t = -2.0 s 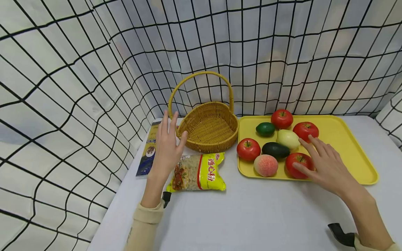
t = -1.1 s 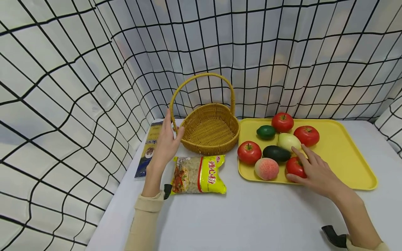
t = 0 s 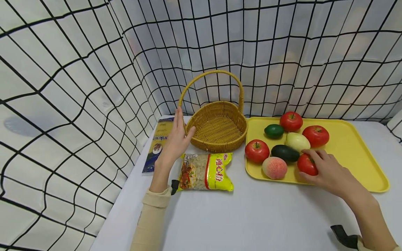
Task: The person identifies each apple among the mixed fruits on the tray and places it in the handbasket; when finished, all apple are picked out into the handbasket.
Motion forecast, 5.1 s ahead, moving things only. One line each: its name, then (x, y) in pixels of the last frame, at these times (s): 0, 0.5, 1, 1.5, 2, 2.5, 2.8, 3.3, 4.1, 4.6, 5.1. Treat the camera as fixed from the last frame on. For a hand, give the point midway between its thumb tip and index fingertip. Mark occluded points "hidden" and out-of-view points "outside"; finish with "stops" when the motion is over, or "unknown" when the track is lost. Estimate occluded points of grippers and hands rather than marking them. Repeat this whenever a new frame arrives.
red apple: (308, 165) (283, 145) (232, 123) (207, 124) (205, 125) (203, 126) (205, 125) stops
right hand: (290, 163) (266, 144) (218, 125) (195, 123) (194, 123) (192, 125) (194, 124) (231, 108) (336, 95) (317, 115) (308, 124)

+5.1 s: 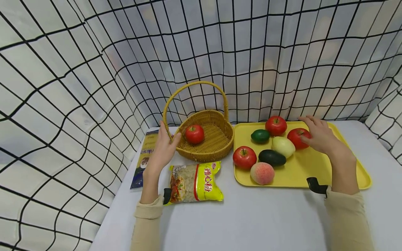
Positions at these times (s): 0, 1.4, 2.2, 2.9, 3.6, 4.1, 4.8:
red apple: (299, 138) (297, 138) (308, 124) (312, 115) (281, 117) (239, 127) (208, 123)
right hand: (290, 127) (285, 138) (294, 123) (299, 114) (271, 120) (226, 129) (199, 123)

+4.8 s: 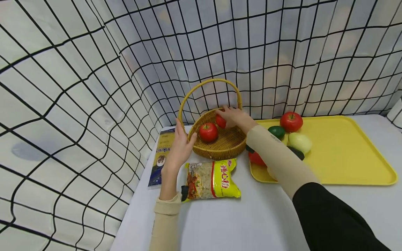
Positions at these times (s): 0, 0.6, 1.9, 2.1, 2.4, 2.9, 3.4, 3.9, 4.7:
right hand: (212, 121) (212, 123) (238, 109) (252, 115) (273, 119) (296, 118) (281, 126) (259, 134) (240, 152)

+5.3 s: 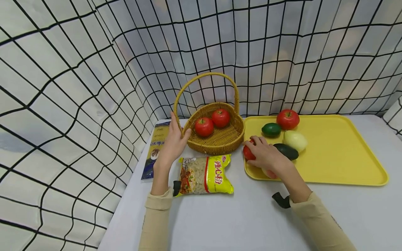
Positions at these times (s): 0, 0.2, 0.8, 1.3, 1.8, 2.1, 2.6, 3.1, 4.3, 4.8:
red apple: (251, 151) (250, 151) (256, 142) (279, 117) (289, 108) (285, 107) (245, 112) (202, 105) (198, 125) (201, 125)
right hand: (237, 153) (237, 153) (241, 144) (262, 121) (272, 113) (268, 114) (229, 112) (189, 106) (189, 121) (192, 117)

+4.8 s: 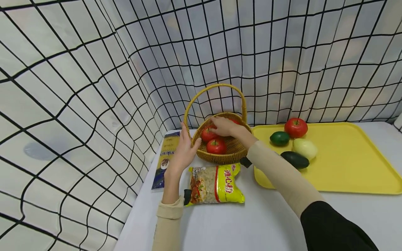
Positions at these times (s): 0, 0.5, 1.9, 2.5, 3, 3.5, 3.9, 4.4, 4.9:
right hand: (201, 126) (214, 126) (335, 112) (341, 108) (342, 109) (324, 117) (301, 124) (283, 123) (282, 126)

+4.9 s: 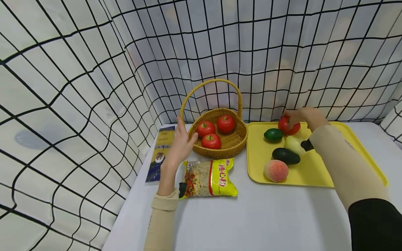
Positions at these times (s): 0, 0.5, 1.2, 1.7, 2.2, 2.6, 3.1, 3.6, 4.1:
red apple: (289, 125) (288, 125) (298, 109) (326, 102) (340, 102) (354, 102) (310, 99) (255, 104) (214, 108)
right hand: (276, 123) (273, 127) (285, 107) (316, 102) unknown

